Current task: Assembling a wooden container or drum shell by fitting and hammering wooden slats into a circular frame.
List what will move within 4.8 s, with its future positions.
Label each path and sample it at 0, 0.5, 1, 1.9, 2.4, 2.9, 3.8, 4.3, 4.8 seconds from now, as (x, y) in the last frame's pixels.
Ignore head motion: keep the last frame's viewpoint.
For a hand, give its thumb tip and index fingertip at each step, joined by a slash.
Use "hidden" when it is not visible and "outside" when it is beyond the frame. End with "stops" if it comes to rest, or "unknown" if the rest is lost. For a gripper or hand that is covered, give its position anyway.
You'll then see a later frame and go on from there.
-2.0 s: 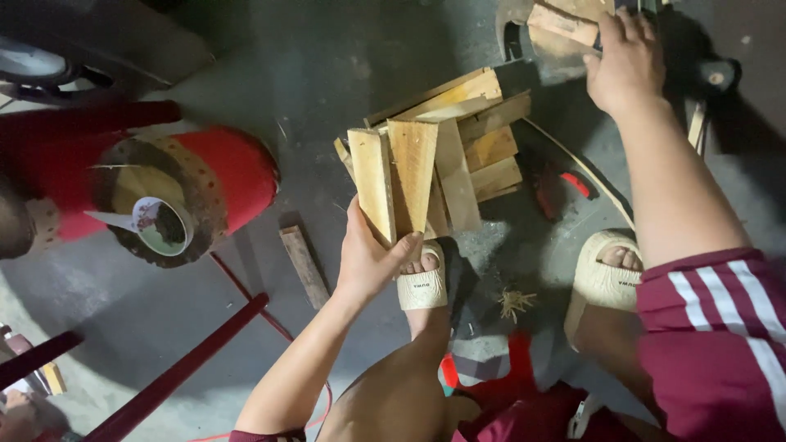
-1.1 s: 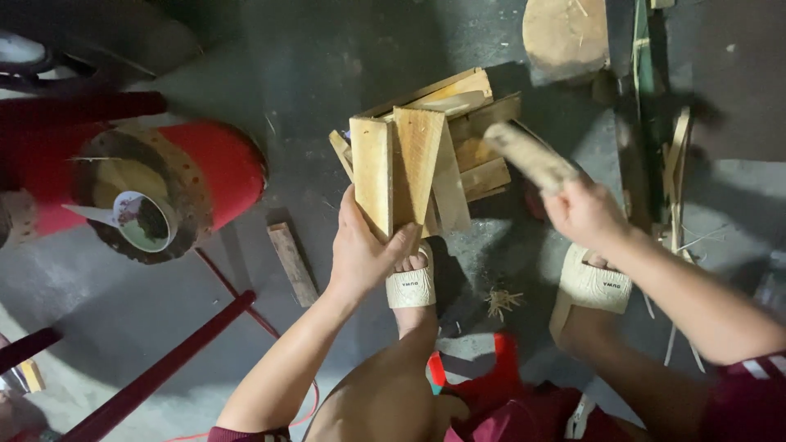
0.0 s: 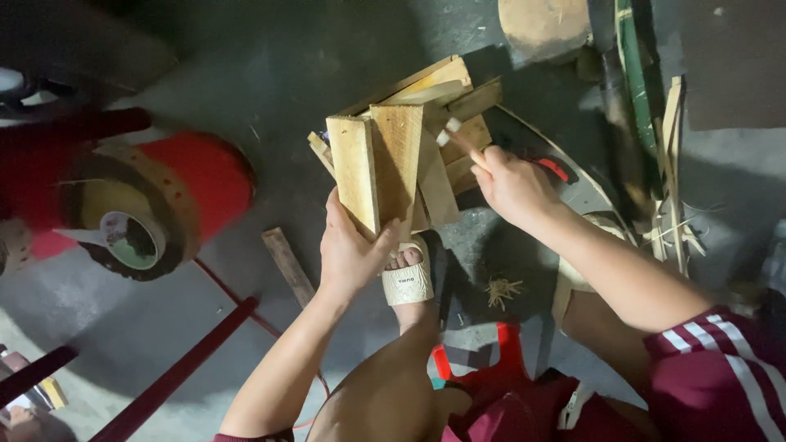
wooden slat shell on a bamboo hoop: (372, 169) (370, 171) (371, 173) (390, 184) (403, 178) (406, 174) (392, 182) (395, 177) (398, 175)
claw hammer with black grip: (481, 160) (563, 145) (585, 98) (552, 130) stops
left hand: (396, 224)/(339, 186) (386, 225)/(341, 186) (388, 237)/(349, 189) (377, 230)/(373, 188) (380, 219)/(388, 194) (386, 213)/(378, 207) (383, 234)/(315, 185) (379, 226)/(321, 186) (359, 230)/(318, 184)
right hand: (477, 172)/(493, 164) (567, 147)/(578, 140) (576, 109)/(595, 83) (410, 195)/(403, 163) (420, 214)/(415, 164) (424, 203)/(419, 161) (404, 215)/(404, 174) (406, 211)/(409, 168) (412, 206)/(415, 163)

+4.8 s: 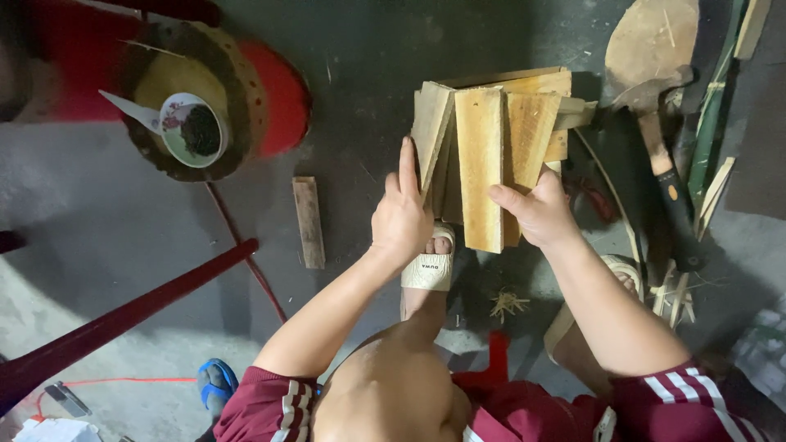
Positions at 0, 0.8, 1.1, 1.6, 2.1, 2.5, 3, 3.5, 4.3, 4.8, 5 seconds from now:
left hand: (423, 201)/(402, 141) (426, 202)/(390, 141) (437, 214)/(400, 161) (453, 213)/(409, 162) (454, 221)/(424, 167) (452, 268)/(408, 147) (457, 268)/(417, 154) (448, 256)/(416, 156) (430, 222)/(412, 150) (440, 223)/(415, 149) (439, 219)/(414, 147)
right hand: (489, 195)/(503, 154) (486, 199)/(500, 159) (485, 201)/(498, 163) (474, 196)/(488, 166) (464, 183)/(478, 157) (467, 183)/(482, 159) (463, 187)/(482, 163) (500, 194)/(490, 177) (497, 205)/(487, 175) (490, 200)/(484, 175) (490, 202)/(485, 177)

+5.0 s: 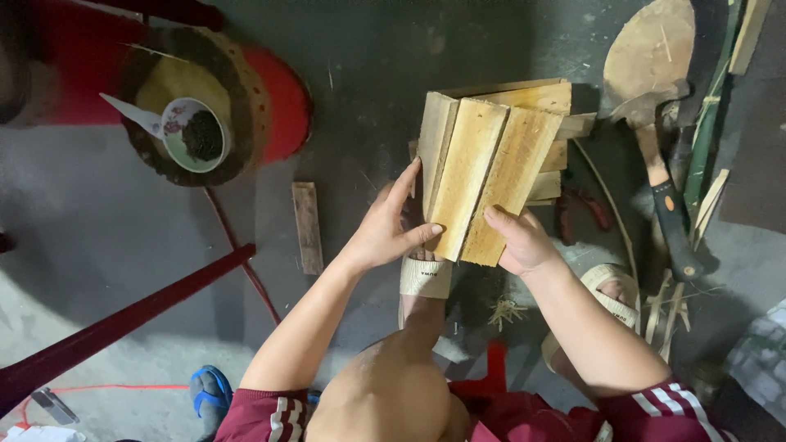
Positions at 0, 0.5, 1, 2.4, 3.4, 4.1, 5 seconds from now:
wooden slat shell on a bamboo hoop: (484, 174) (481, 174) (475, 170) (472, 174) (488, 187) (493, 186) (486, 192)
left hand: (441, 230)/(416, 157) (448, 230)/(412, 155) (455, 231)/(409, 153) (410, 172)/(405, 164) (435, 191)/(421, 182) (441, 201)/(411, 178) (435, 206)/(412, 177)
right hand: (491, 213)/(486, 187) (487, 208)/(482, 183) (499, 212)/(488, 207) (564, 167)/(597, 113) (557, 161)/(550, 147) (597, 181)/(553, 156) (550, 182)/(517, 182)

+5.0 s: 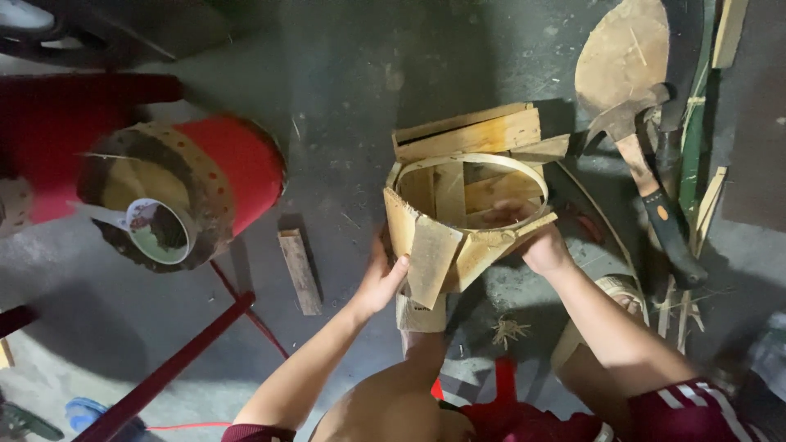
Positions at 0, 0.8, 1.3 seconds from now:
right hand: (532, 204)/(500, 205) (496, 205)/(494, 216) (501, 202)/(497, 218)

